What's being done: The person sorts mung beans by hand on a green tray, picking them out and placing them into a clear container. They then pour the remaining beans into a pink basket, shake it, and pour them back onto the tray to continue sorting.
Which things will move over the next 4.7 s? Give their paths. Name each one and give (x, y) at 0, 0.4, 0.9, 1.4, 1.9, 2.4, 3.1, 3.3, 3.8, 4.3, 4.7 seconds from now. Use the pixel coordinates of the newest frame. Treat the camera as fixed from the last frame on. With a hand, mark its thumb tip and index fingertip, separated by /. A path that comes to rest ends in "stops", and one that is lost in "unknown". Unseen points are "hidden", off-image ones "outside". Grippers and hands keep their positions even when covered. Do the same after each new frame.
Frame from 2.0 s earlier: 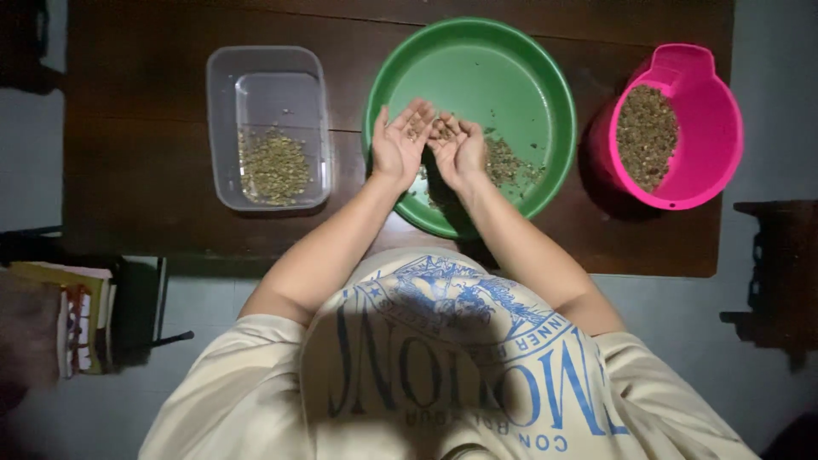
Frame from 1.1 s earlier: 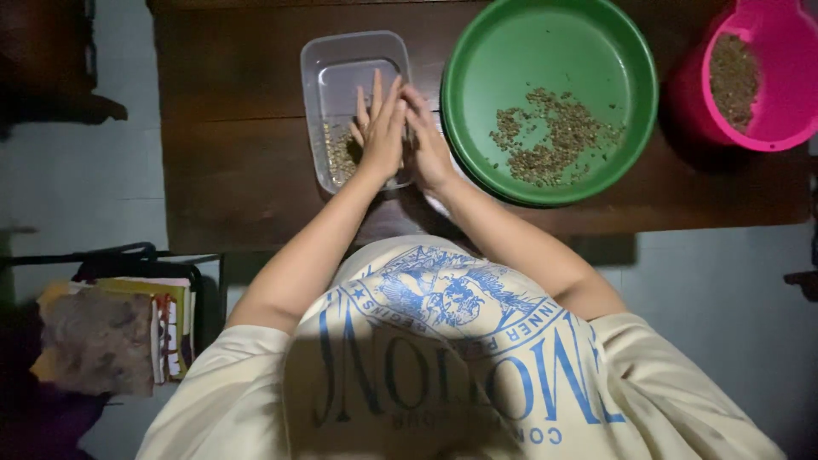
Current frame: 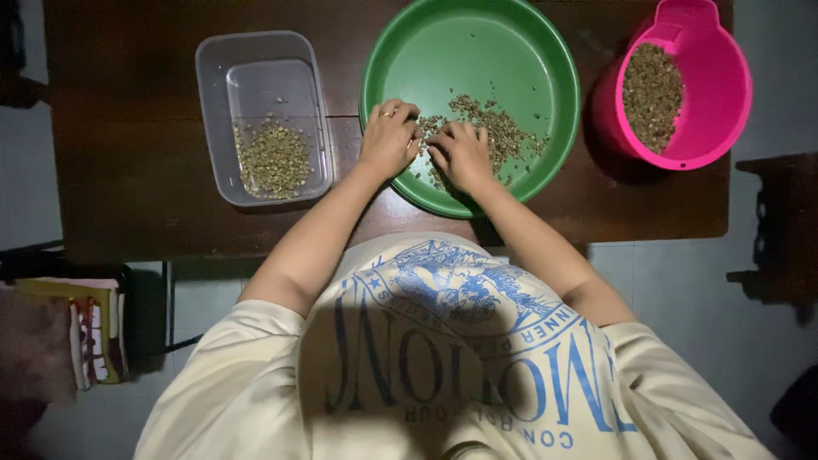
left hand: (416, 142)/(415, 134) (397, 105)/(414, 115) (415, 153)/(415, 149) (412, 117)/(417, 131) (416, 150)/(413, 143) (410, 147)/(409, 141) (411, 113)/(411, 132) (416, 123)/(417, 138) (417, 150)/(412, 148) (421, 175)/(421, 164) (413, 168)/(412, 162)
right hand: (430, 152)/(430, 140) (431, 152)/(436, 145) (450, 125)/(440, 132) (423, 158)/(424, 150) (471, 119)/(461, 134) (423, 152)/(427, 145) (461, 126)/(449, 136) (427, 163)/(426, 158) (430, 164)/(438, 157) (469, 128)/(458, 139) (439, 162)/(444, 156)

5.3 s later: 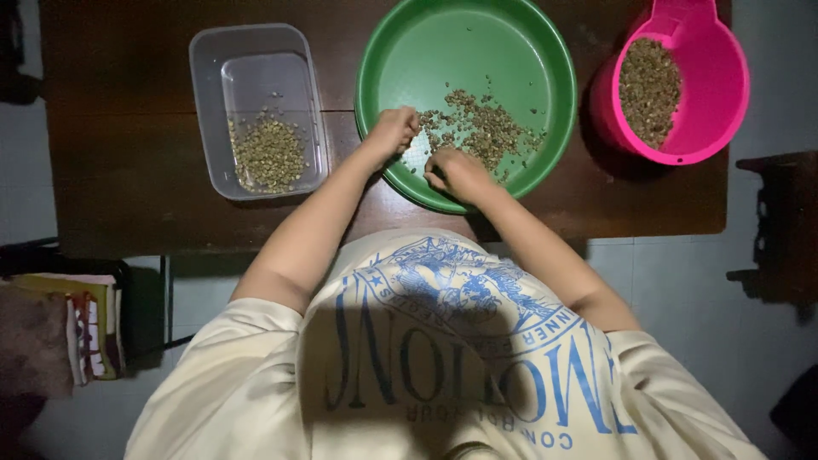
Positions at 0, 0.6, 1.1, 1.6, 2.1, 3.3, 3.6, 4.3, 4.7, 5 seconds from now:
left hand: (412, 112)/(413, 129) (417, 157)/(418, 152) (399, 104)/(411, 120) (420, 142)/(418, 131) (415, 114)/(417, 127) (399, 109)/(406, 78) (453, 127)/(447, 82) (453, 129)/(455, 117) (453, 126)/(455, 111) (452, 126)/(451, 109)
right hand: (427, 177)/(429, 171) (480, 117)/(472, 123) (428, 151)/(433, 144) (447, 139)/(446, 140) (473, 124)/(468, 130) (474, 100)/(453, 80) (507, 109)/(503, 95) (485, 110)/(480, 104) (488, 113)/(483, 106) (496, 113)/(492, 102)

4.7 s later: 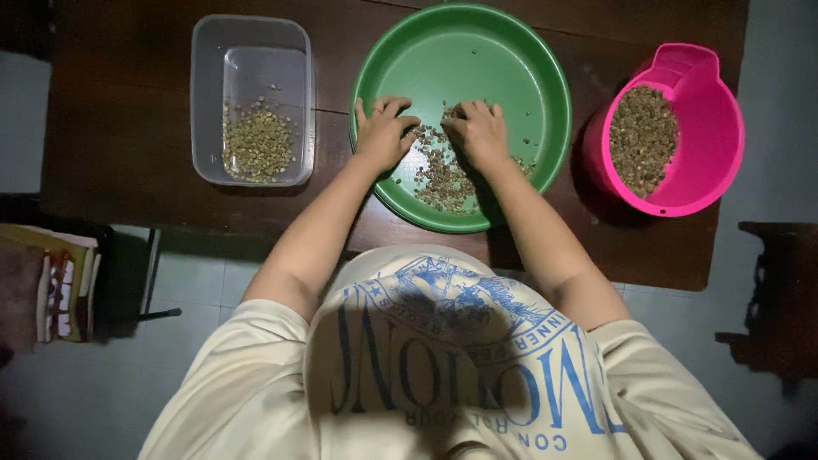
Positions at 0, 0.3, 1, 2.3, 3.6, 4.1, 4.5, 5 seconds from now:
left hand: (414, 139)/(417, 124) (412, 138)/(413, 123) (431, 143)/(431, 138) (402, 102)/(411, 105) (424, 143)/(418, 145) (430, 149)/(426, 146) (414, 120)/(418, 127) (423, 139)/(425, 131)
right hand: (447, 130)/(443, 124) (453, 131)/(451, 120) (470, 137)/(465, 131) (455, 132)/(455, 120) (481, 116)/(467, 124) (450, 149)/(452, 139) (483, 121)/(480, 132) (446, 150)/(449, 142)

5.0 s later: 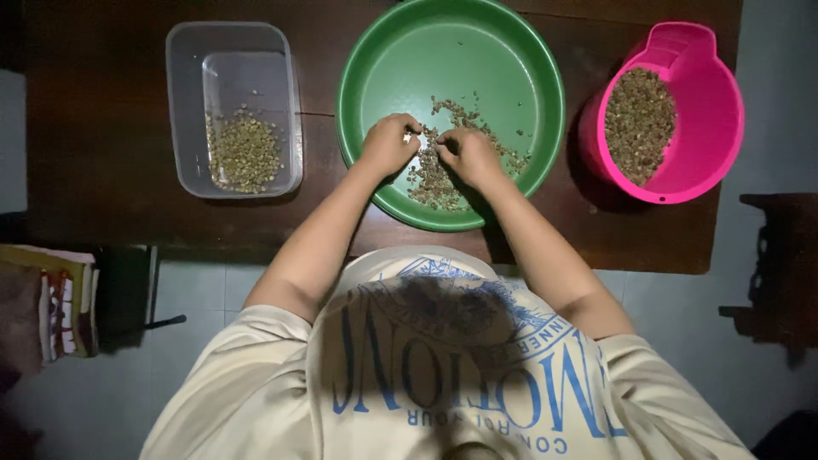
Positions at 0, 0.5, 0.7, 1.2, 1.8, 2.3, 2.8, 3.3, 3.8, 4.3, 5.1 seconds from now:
left hand: (414, 138)/(416, 130) (424, 140)/(423, 132) (424, 137)/(421, 133) (402, 110)/(409, 123) (410, 150)/(409, 141) (416, 151)/(411, 146) (408, 147)/(408, 140) (379, 99)/(387, 109) (410, 130)/(408, 126) (409, 124)/(404, 125) (340, 117)/(376, 94)
right hand: (439, 148)/(441, 140) (440, 155)/(444, 147) (467, 127)/(467, 134) (443, 148)/(447, 141) (478, 107)/(472, 118) (442, 151)/(438, 142) (435, 150)/(438, 141) (460, 111)/(454, 123) (424, 135)/(423, 127) (428, 133)/(434, 129) (427, 121)/(404, 102)

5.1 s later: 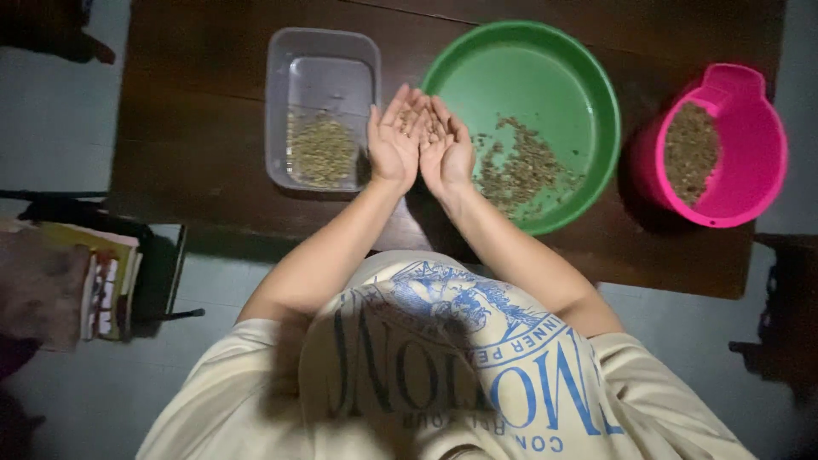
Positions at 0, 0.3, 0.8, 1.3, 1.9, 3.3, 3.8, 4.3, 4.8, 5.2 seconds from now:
left hand: (372, 106)/(407, 87) (350, 110)/(374, 85) (393, 113)/(397, 80) (452, 201)/(474, 188) (441, 179)/(454, 168) (483, 186)/(482, 177) (462, 143)/(470, 156) (482, 187)/(482, 179) (475, 187)/(476, 182) (467, 155)/(464, 165)
right hand: (454, 116)/(433, 98) (441, 122)/(414, 102) (453, 126)/(439, 97) (517, 185)/(534, 150) (509, 173)/(506, 155) (503, 191)/(510, 178) (540, 166)/(536, 164) (501, 188)/(502, 182) (505, 180)/(502, 177) (498, 197)/(502, 189)

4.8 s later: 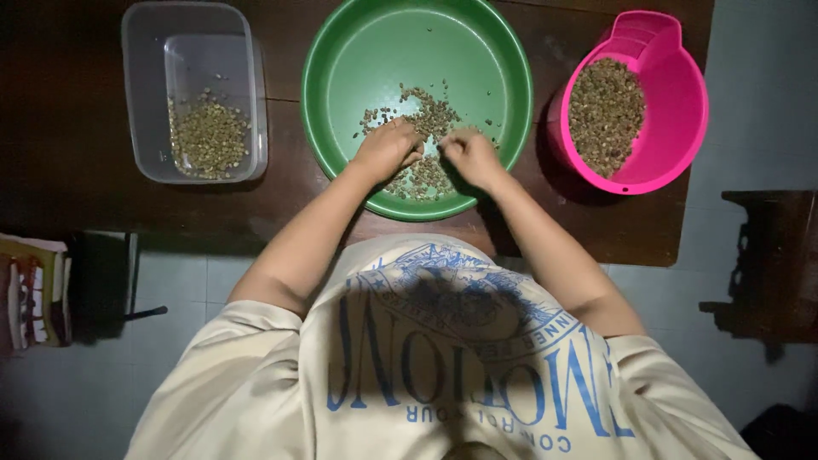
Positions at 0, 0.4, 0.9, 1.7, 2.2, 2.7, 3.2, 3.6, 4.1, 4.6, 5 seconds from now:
round green plastic tray: (417, 103) (417, 103) (417, 103) (417, 103) (417, 103) (417, 103) (417, 103) (417, 103) (417, 103) (491, 121) (476, 116)
handful of mung beans: hidden hidden hidden hidden hidden hidden (430, 136) (415, 125) hidden hidden hidden
left hand: (415, 155)/(416, 149) (407, 123)/(406, 134) (409, 168)/(409, 162) (408, 170)/(406, 160) (409, 169)/(408, 162) (399, 137)/(409, 149) (389, 109)/(423, 114) (387, 122)/(400, 97) (321, 121)/(317, 93) (421, 158)/(388, 120) (396, 130)/(370, 91)
right hand: (445, 146)/(443, 144) (439, 163)/(442, 155) (467, 132)/(459, 142) (467, 131)/(459, 134) (438, 172)/(437, 162) (436, 158)/(438, 161) (464, 111)/(446, 108) (452, 102)/(429, 88) (356, 114)/(344, 93) (553, 163)/(591, 152) (552, 163)/(582, 147)

